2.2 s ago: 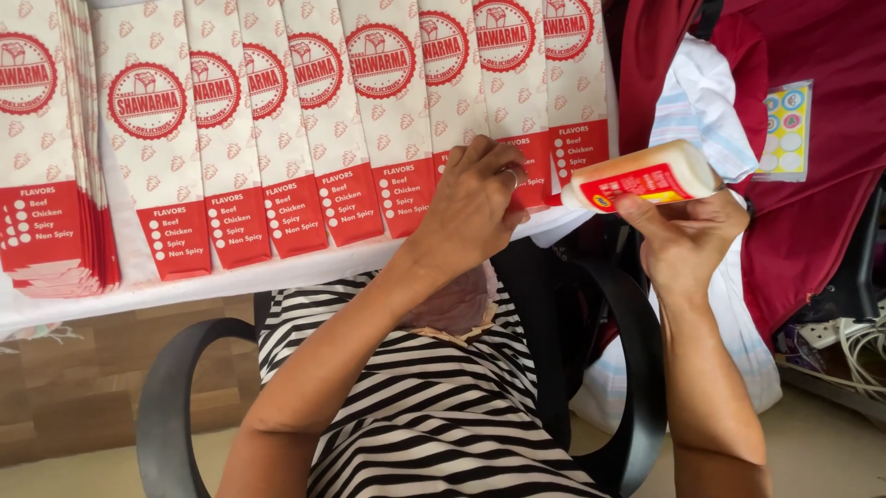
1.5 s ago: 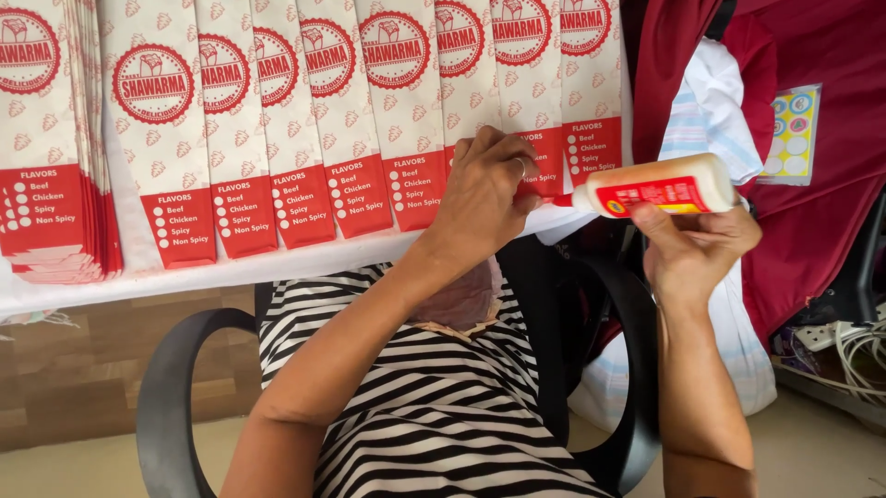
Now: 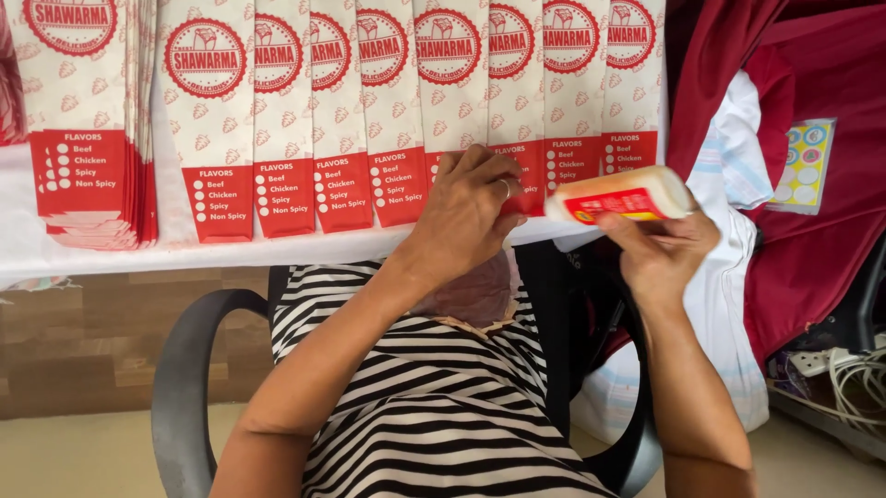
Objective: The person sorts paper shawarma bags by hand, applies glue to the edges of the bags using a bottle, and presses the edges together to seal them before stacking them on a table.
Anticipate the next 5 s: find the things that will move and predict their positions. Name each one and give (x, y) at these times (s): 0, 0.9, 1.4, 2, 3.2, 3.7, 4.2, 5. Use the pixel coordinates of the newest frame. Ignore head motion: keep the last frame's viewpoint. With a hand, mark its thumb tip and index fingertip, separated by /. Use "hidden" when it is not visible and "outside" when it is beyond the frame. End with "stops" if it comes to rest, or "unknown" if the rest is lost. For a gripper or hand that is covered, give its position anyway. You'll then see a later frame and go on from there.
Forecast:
white glue bottle with red label: (617, 198) (589, 201) (667, 204) (529, 207) (592, 207) (477, 200) (528, 195) (522, 194)
left hand: (519, 218)/(517, 196) (487, 197)/(516, 189) (459, 181)/(488, 176) (448, 237)/(452, 198) (417, 193)/(429, 194) (392, 240)/(388, 211) (391, 219)/(387, 207) (335, 206)/(337, 207)
right hand: (601, 222)/(630, 195) (573, 215)/(596, 202) (661, 211)/(681, 198) (516, 224)/(552, 194) (588, 215)/(614, 192) (465, 221)/(495, 184) (516, 209)/(555, 177) (512, 203)/(547, 176)

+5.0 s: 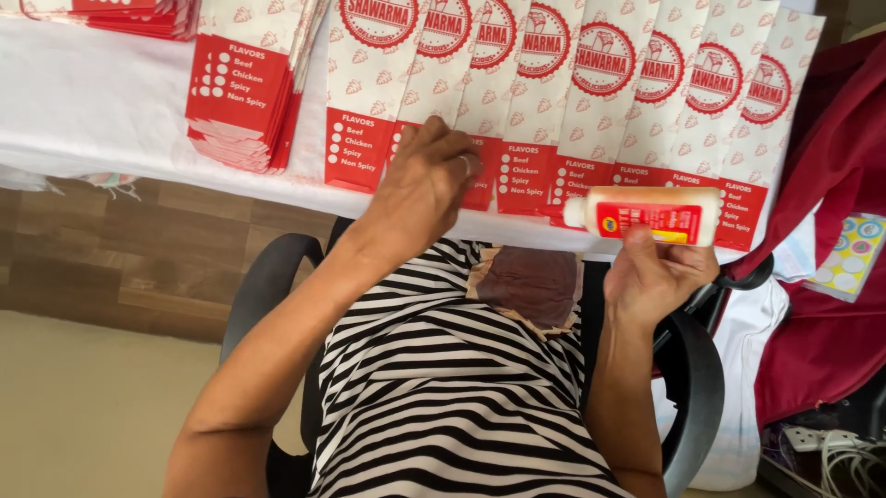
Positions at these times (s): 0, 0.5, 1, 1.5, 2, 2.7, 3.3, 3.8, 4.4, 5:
white glue bottle with red label: (644, 216) (531, 191) (574, 204) (567, 203) (501, 181) (519, 188) (476, 189) (474, 175) (404, 165) (427, 173)
left hand: (474, 183)/(477, 184) (448, 221)/(455, 192) (458, 205)/(456, 190) (444, 186)/(458, 189) (402, 201)/(400, 185) (406, 198)/(402, 182) (376, 180)/(402, 180) (338, 180)/(338, 171) (330, 202)/(335, 166) (338, 186)/(341, 166)
right hand: (632, 221)/(674, 205) (513, 213)/(550, 179) (558, 221)/(605, 191) (553, 222)/(591, 192) (491, 201)/(522, 167) (508, 209)/(539, 175) (468, 209)/(494, 180) (467, 194)/(496, 160) (406, 192)/(430, 156) (420, 195)/(443, 160)

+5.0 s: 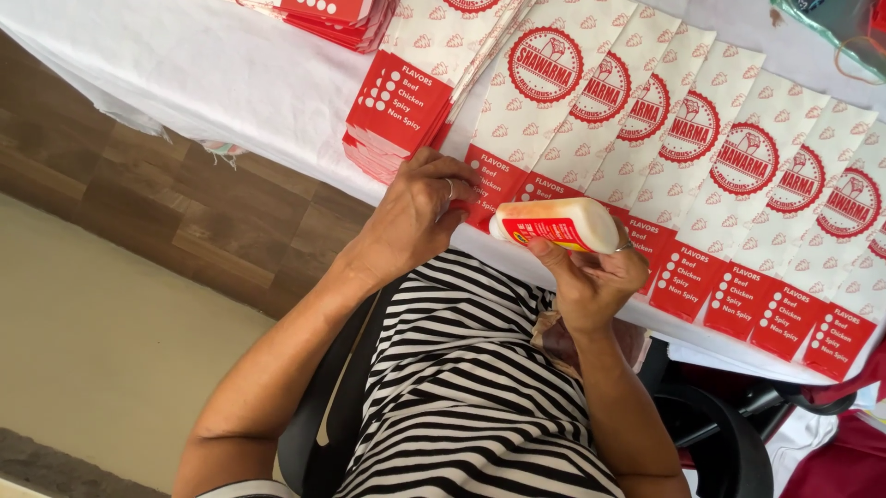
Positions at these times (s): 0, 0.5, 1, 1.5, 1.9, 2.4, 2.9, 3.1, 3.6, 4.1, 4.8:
white glue bottle with red label: (554, 225) (561, 230) (624, 181) (870, 40) outside hidden hidden hidden hidden hidden hidden
red and white paper shawarma bag: (869, 263) (869, 263) (869, 263) (869, 263) (869, 263) (869, 263) (863, 264) (862, 262) (862, 264) (865, 266) outside
left hand: (465, 216)/(476, 200) (450, 207)/(478, 198) (451, 195)/(481, 204) (590, 184)/(607, 185) (804, 231)/(735, 230) (877, 373)/outside (866, 370)/(871, 367) (866, 370)/(861, 367) (832, 357)/(838, 349) (857, 371)/(852, 345) (863, 365)/(884, 360)
right hand: (542, 244)/(573, 217) (543, 246)/(576, 217) (618, 205)/(643, 188) (849, 41)/outside outside outside outside outside outside (881, 365)/outside outside

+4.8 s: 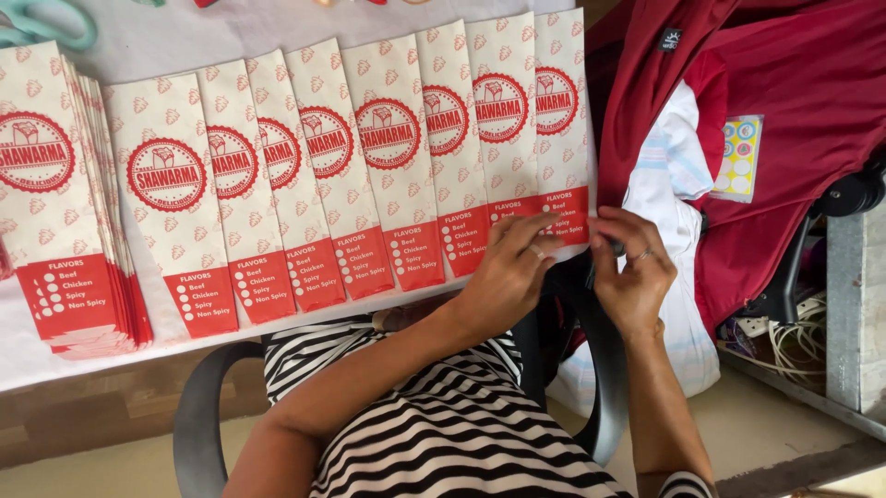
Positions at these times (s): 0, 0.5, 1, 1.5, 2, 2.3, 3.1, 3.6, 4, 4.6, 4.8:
left hand: (550, 251)/(557, 241) (502, 266)/(503, 261) (505, 258)/(501, 255) (500, 257)/(503, 251) (501, 257)/(507, 246) (466, 278)/(470, 260) (454, 273)/(449, 273) (453, 269)/(450, 263) (465, 265)/(456, 258) (450, 282)/(453, 268) (411, 290)/(412, 275)
right hand: (588, 232)/(593, 225) (533, 258)/(533, 254) (531, 248)/(536, 250) (527, 243)/(540, 232) (530, 244)/(537, 231) (492, 265)/(492, 252) (480, 268)/(480, 263) (463, 261)/(475, 244) (476, 260)/(479, 248) (480, 257)/(473, 246) (441, 278)/(435, 266)

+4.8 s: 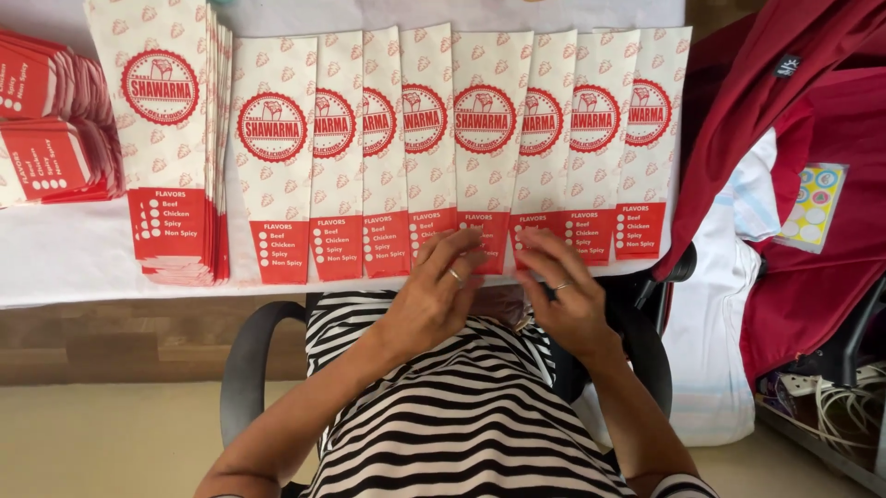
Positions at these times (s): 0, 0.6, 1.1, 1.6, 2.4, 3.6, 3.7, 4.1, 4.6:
left hand: (485, 272)/(490, 257) (477, 273)/(473, 272) (478, 261)/(470, 264) (474, 266)/(472, 254) (489, 265)/(477, 252) (417, 280)/(416, 267) (418, 282)/(416, 270) (416, 279)/(413, 278) (417, 268)/(417, 265)
right hand: (516, 265)/(515, 252) (504, 273)/(502, 266) (503, 264)/(504, 261) (484, 258)/(502, 239) (496, 260)/(504, 246) (436, 282)/(433, 261) (439, 280)/(434, 258) (448, 280)/(440, 268) (447, 270)/(445, 266)

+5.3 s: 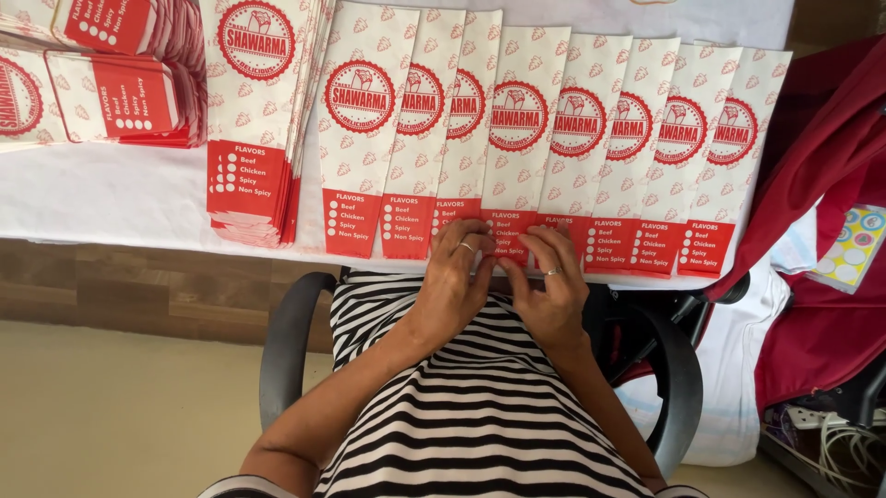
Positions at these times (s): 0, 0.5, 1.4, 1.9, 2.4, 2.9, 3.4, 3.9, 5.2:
left hand: (491, 256)/(491, 251) (502, 251)/(495, 250) (432, 264)/(430, 258) (434, 255)/(427, 255) (430, 253)/(426, 248) (439, 253)/(429, 242) (413, 272)/(410, 259) (375, 263)/(375, 258) (387, 253)/(372, 241)
right hand: (506, 255)/(521, 234) (521, 254)/(522, 240) (460, 269)/(458, 258) (461, 260)/(465, 259) (463, 248)/(463, 238) (457, 253)/(458, 238) (444, 253)/(436, 244) (401, 268)/(400, 258) (402, 250)/(395, 236)

